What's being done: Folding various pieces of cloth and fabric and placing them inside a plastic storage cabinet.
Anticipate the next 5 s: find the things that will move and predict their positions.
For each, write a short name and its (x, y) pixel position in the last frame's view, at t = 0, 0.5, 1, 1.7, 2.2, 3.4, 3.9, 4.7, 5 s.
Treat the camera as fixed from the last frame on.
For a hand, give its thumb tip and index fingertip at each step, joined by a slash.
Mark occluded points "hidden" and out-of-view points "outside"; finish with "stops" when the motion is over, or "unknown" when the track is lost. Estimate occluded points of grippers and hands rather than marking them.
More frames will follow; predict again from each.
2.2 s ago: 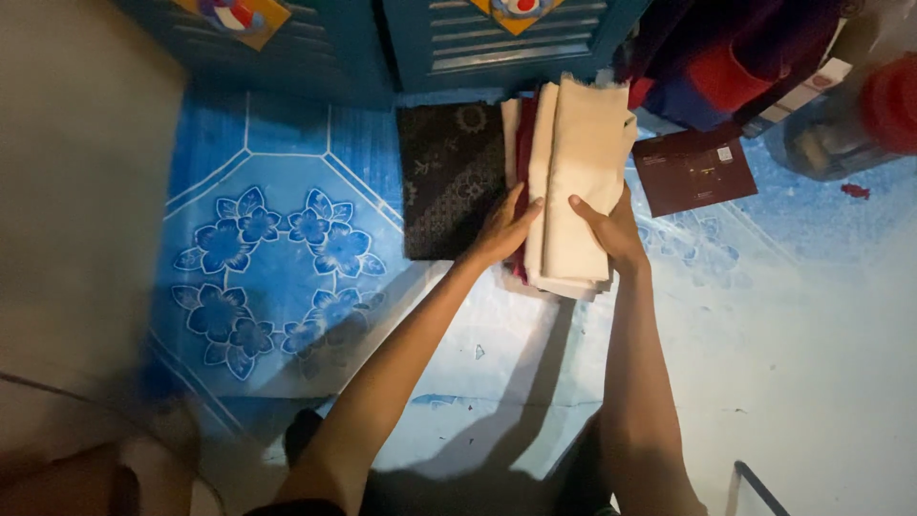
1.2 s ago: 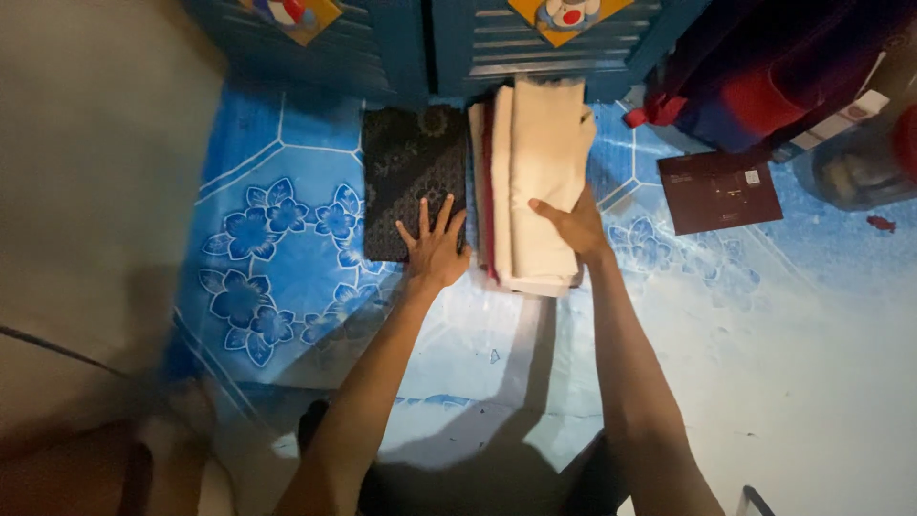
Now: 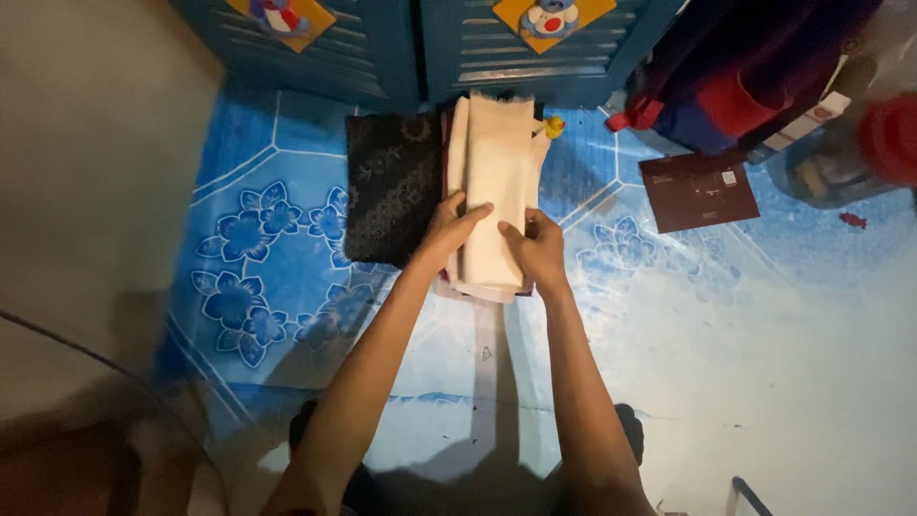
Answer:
cream fringed cloth: (496, 191) (478, 197) (487, 155) (583, 15) hidden hidden hidden hidden hidden
left hand: (489, 205)/(471, 192) (467, 185)/(476, 174) (417, 121)/(428, 99) outside unknown
right hand: (502, 225)/(511, 217) (482, 247)/(496, 220) (574, 193)/(569, 181) (812, 33)/outside unknown

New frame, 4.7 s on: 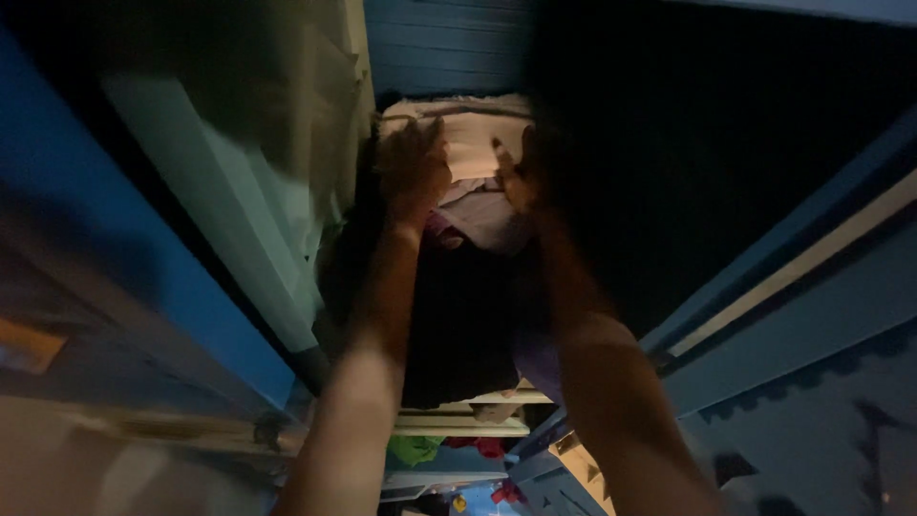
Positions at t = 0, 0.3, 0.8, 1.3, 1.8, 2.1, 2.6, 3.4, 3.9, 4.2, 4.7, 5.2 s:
cream fringed cloth: (466, 143) (461, 142) (453, 130) (471, 152) (471, 152) (471, 152) hidden hidden hidden hidden hidden hidden
left hand: (445, 143)/(437, 116) (437, 137)/(429, 126) (424, 146)/(415, 119) (438, 223)/(434, 200) (439, 355)/(435, 327) (435, 448)/(433, 420) outside outside outside outside outside outside
right hand: (502, 149)/(525, 129) (490, 141)/(492, 153) (491, 146)/(508, 167) (483, 207)/(504, 181) (487, 344)/(487, 332) (480, 421)/(486, 409) outside outside outside outside outside outside

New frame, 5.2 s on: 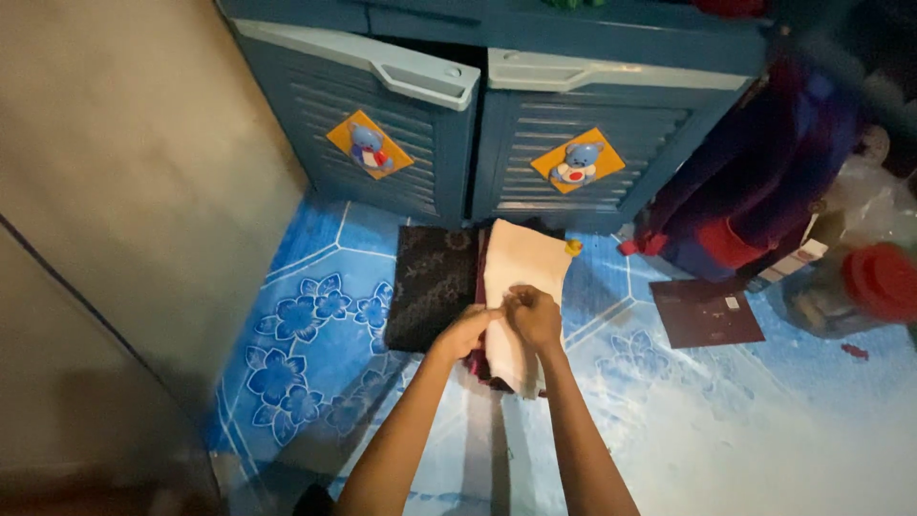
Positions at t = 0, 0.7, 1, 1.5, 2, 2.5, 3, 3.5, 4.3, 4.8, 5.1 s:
pale pink folded cloth: (521, 294) (527, 279) (530, 273) (518, 284) (483, 293) (469, 278) (445, 264) (456, 259) (470, 268) (498, 278) (504, 303)
left hand: (502, 310)/(508, 315) (504, 293)/(519, 298) (503, 288)/(519, 297) (483, 281)/(504, 282) (442, 264)/(471, 254) (423, 259)/(455, 243) (396, 251)/(429, 226) (391, 240)/(422, 212) (365, 246)/(406, 211) (421, 263)/(429, 247) (448, 297)/(451, 286)
right hand: (510, 293)/(514, 290) (491, 337)/(511, 301) (507, 331)/(513, 303) (482, 343)/(488, 326) (483, 360)/(476, 349) (501, 348)/(489, 337) (449, 366)/(467, 365) (437, 334)/(450, 311) (533, 285)/(533, 270) (563, 288)/(562, 268) (559, 302)/(554, 300)

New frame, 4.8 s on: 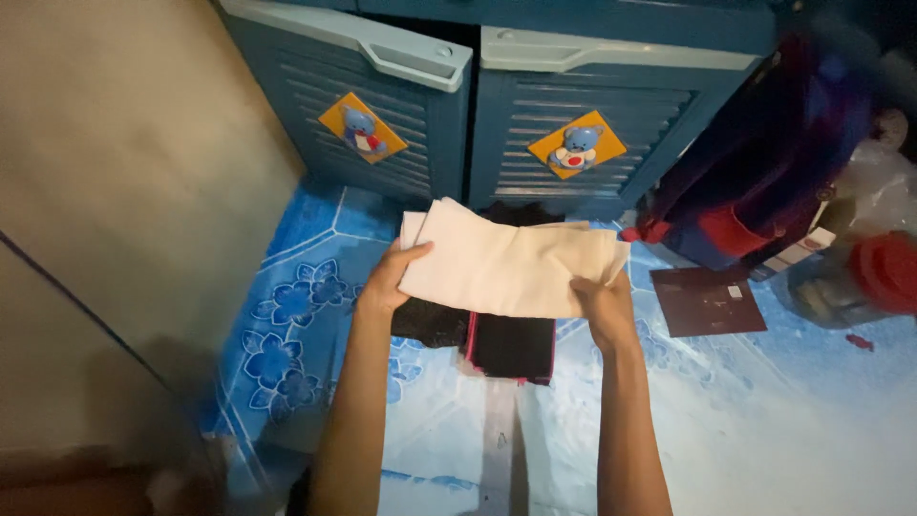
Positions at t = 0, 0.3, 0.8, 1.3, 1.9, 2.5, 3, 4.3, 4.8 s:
pale pink folded cloth: (509, 267) (513, 291) (510, 280) (577, 237) outside hidden hidden hidden hidden
left hand: (429, 247)/(439, 231) (455, 282)/(459, 270) (455, 262)/(451, 257) (496, 209)/(492, 201) outside unknown
right hand: (575, 280)/(575, 259) (568, 292)/(563, 290) (566, 276)/(567, 277) (660, 241)/(667, 223) outside unknown

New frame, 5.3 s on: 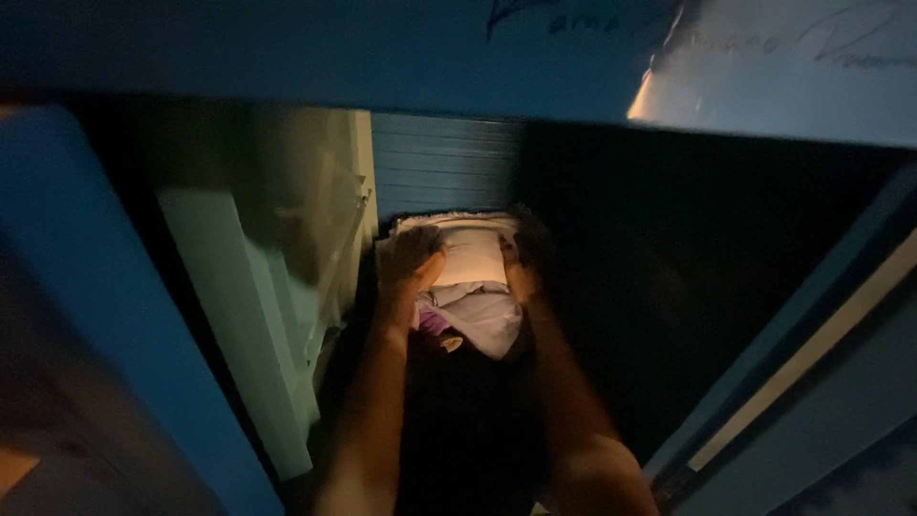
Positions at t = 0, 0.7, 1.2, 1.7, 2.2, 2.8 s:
left hand: (439, 244)/(434, 237) (436, 248)/(422, 226) (456, 297)/(433, 261) (431, 446)/(429, 405) outside outside
right hand: (503, 252)/(500, 236) (502, 241)/(514, 230) (489, 264)/(506, 254) (488, 365)/(486, 355) outside outside

